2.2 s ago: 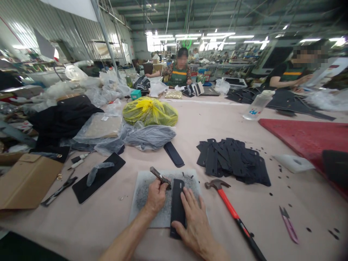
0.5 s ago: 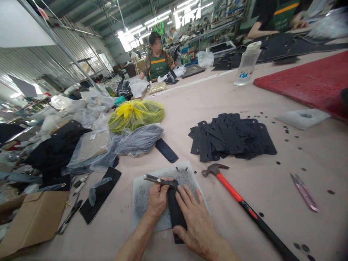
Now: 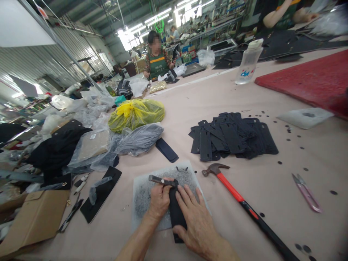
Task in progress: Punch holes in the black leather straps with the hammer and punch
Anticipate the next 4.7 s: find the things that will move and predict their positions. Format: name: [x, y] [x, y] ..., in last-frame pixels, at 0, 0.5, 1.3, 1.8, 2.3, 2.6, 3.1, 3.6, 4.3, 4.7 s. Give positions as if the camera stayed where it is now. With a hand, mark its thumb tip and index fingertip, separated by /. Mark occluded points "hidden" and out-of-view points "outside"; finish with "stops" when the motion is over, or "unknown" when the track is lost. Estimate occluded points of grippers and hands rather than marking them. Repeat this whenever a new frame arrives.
red-handled claw hammer: [241, 200] [241, 200] [230, 179] [249, 169] [212, 193] [239, 190] [245, 195] stops
metal hole punch: [163, 181] [170, 181] [173, 180] [172, 178] [172, 182] [171, 179] [169, 182] [155, 183] [153, 187] [156, 192]
black leather strap: [177, 212] [176, 215] [173, 216] [173, 216] [173, 216] [173, 216] [174, 219] [174, 213] [169, 189] [170, 188]
left hand: [168, 184]/[174, 182] [170, 185]/[175, 182] [171, 187]/[175, 185] [171, 188]/[174, 187] [171, 188]/[174, 187] [170, 187]/[174, 186] [169, 184]/[173, 183] [161, 189]/[167, 187] [159, 193]/[164, 189] [162, 198]/[168, 194]
right hand: [179, 230]/[175, 194] [185, 216]/[182, 193] [221, 188]/[227, 195] [206, 197]/[215, 195] [208, 207]/[223, 210] [235, 198]/[246, 211] [173, 215]/[171, 198] [179, 223]/[172, 200] [176, 214]/[168, 191] [178, 209]/[173, 191]

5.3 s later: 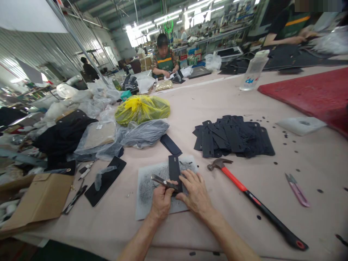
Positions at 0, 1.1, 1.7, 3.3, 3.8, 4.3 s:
metal hole punch: [164, 182] [172, 183] [174, 182] hidden hidden [160, 173]
right hand: [180, 193]/[179, 178] [183, 192]/[181, 177] [239, 203]/[241, 202] unknown

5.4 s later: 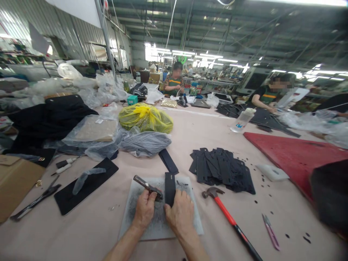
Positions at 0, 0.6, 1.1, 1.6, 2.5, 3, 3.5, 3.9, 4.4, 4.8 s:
metal hole punch: [148, 186] [150, 187] [150, 184] [152, 184] [152, 186] [152, 185] [159, 180] [165, 184] [167, 185] [170, 186]
black leather strap: [170, 191] [217, 167] [210, 162] [220, 160] hidden hidden hidden hidden hidden hidden
black leather strap: [169, 162] [169, 162] [169, 162] [169, 162] [177, 168] [173, 221] stops
left hand: [155, 192]/[160, 190] [156, 192]/[161, 191] [157, 190]/[160, 189] [158, 189]/[161, 190] [157, 191]/[161, 191] [158, 192]/[162, 191] [165, 187]/[169, 186] [170, 188]/[174, 188] [172, 189]/[176, 189] [172, 191]/[175, 189]
right hand: [170, 205]/[174, 196] [213, 172]/[219, 169] [198, 167]/[201, 164] [211, 157]/[216, 158] [185, 171]/[183, 171] [183, 225]/[183, 215] [174, 221]/[175, 199] [174, 220]/[176, 198] [174, 220]/[176, 198] [180, 219]/[179, 199]

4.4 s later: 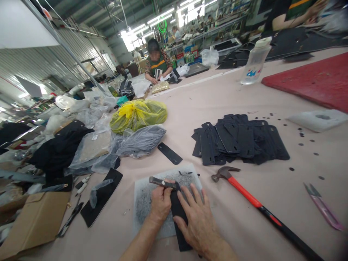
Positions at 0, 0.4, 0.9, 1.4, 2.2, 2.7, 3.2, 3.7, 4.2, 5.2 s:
red-handled claw hammer: [256, 204] [256, 204] [254, 208] [235, 175] [239, 188] [240, 192] [253, 204] stops
metal hole punch: [164, 183] [168, 182] [173, 182] [173, 179] [173, 185] [173, 182] [149, 173] [155, 188] [158, 189] [162, 200]
black leather strap: [181, 218] [181, 219] [180, 218] [180, 218] [180, 218] [180, 218] [178, 216] [173, 197] [172, 191] [173, 189]
left hand: [169, 186]/[175, 184] [170, 187]/[176, 183] [172, 189]/[176, 187] [171, 189]/[175, 189] [172, 190]/[175, 189] [172, 189]/[175, 189] [157, 177]/[161, 178] [161, 195]/[166, 191] [163, 197]/[168, 194] [169, 205]/[175, 201]
right hand: [180, 217]/[177, 193] [184, 216]/[180, 195] [252, 212]/[260, 221] [214, 196]/[222, 199] unknown

